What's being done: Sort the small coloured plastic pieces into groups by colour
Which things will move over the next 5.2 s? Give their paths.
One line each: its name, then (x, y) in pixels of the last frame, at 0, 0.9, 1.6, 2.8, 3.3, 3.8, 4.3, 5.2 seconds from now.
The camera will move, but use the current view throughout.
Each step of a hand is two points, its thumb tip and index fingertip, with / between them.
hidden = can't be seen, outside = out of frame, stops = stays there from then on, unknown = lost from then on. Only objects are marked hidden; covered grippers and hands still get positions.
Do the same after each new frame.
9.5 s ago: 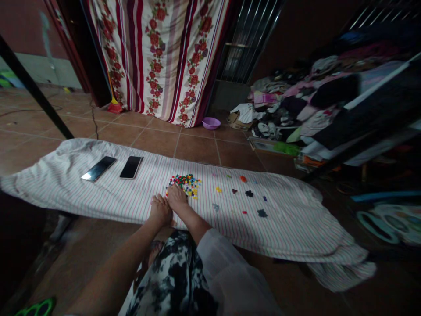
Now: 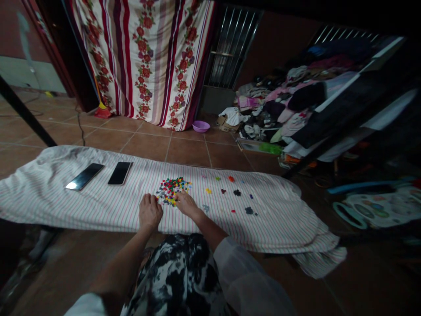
small black plastic piece: (177, 201) (192, 197) (239, 190) hidden hidden hidden hidden hidden
small black plastic piece: hidden hidden hidden hidden hidden hidden (171, 190) (230, 188)
right hand: (178, 202)/(174, 200) (194, 201)/(190, 198) (243, 192)/(238, 190) (218, 188)/(214, 186) (176, 194)/(172, 194) (174, 194)/(169, 195) (174, 194)/(169, 195) (231, 189)/(227, 186)

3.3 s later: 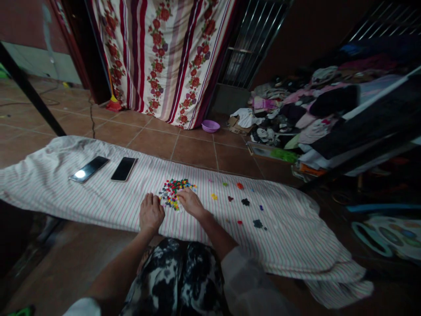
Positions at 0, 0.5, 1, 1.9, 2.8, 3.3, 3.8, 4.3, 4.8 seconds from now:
small black plastic piece: hidden hidden (174, 192) (238, 196) (243, 198) (241, 199) (242, 198) hidden hidden
right hand: (179, 197)/(174, 196) (176, 197)/(171, 197) (176, 196)/(172, 196) (238, 198)/(234, 194) (247, 201)/(240, 197) (240, 201)/(237, 197) (241, 200)/(239, 198) (229, 188)/(225, 187) (171, 193)/(166, 194)

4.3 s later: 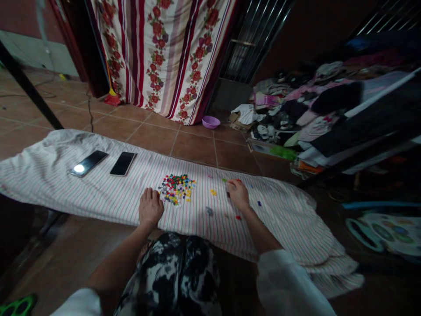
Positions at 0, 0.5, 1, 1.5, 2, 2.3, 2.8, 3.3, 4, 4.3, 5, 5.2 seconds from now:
small dark grey plastic piece: hidden hidden (166, 182) (166, 179) (172, 183) (179, 187) (188, 185) (210, 184) (219, 185) (232, 192) (255, 214) hidden
right hand: (229, 184)/(225, 183) (170, 188)/(166, 189) (167, 184)/(163, 185) (167, 185)/(164, 184) (173, 188)/(171, 186) (179, 190)/(177, 187) (188, 188)/(184, 186) (210, 184)/(206, 183) (218, 185)/(216, 183) (234, 193)/(231, 190) (255, 215)/(252, 211) (263, 222)/(259, 219)

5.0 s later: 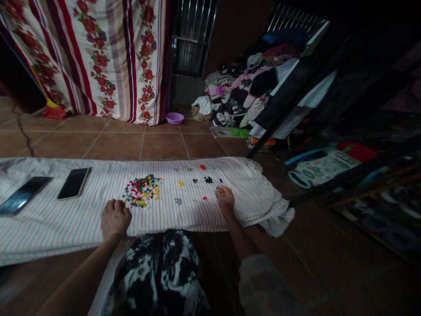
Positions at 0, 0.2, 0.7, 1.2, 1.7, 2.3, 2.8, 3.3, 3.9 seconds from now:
right hand: (217, 190)/(216, 188) (225, 194)/(222, 193) (224, 199)/(221, 196) (224, 200)/(224, 194) (225, 200)/(223, 192) (226, 199)/(225, 192) (195, 191)/(192, 187) (146, 191)/(141, 191) (131, 189)/(127, 190)

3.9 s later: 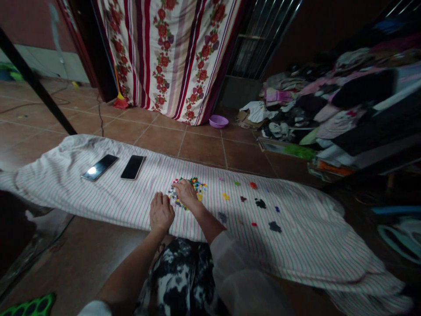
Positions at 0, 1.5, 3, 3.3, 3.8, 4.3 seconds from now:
small dark grey plastic piece: hidden (187, 181) hidden (275, 230) stops
right hand: (176, 188)/(171, 187) (187, 183)/(186, 182) unknown

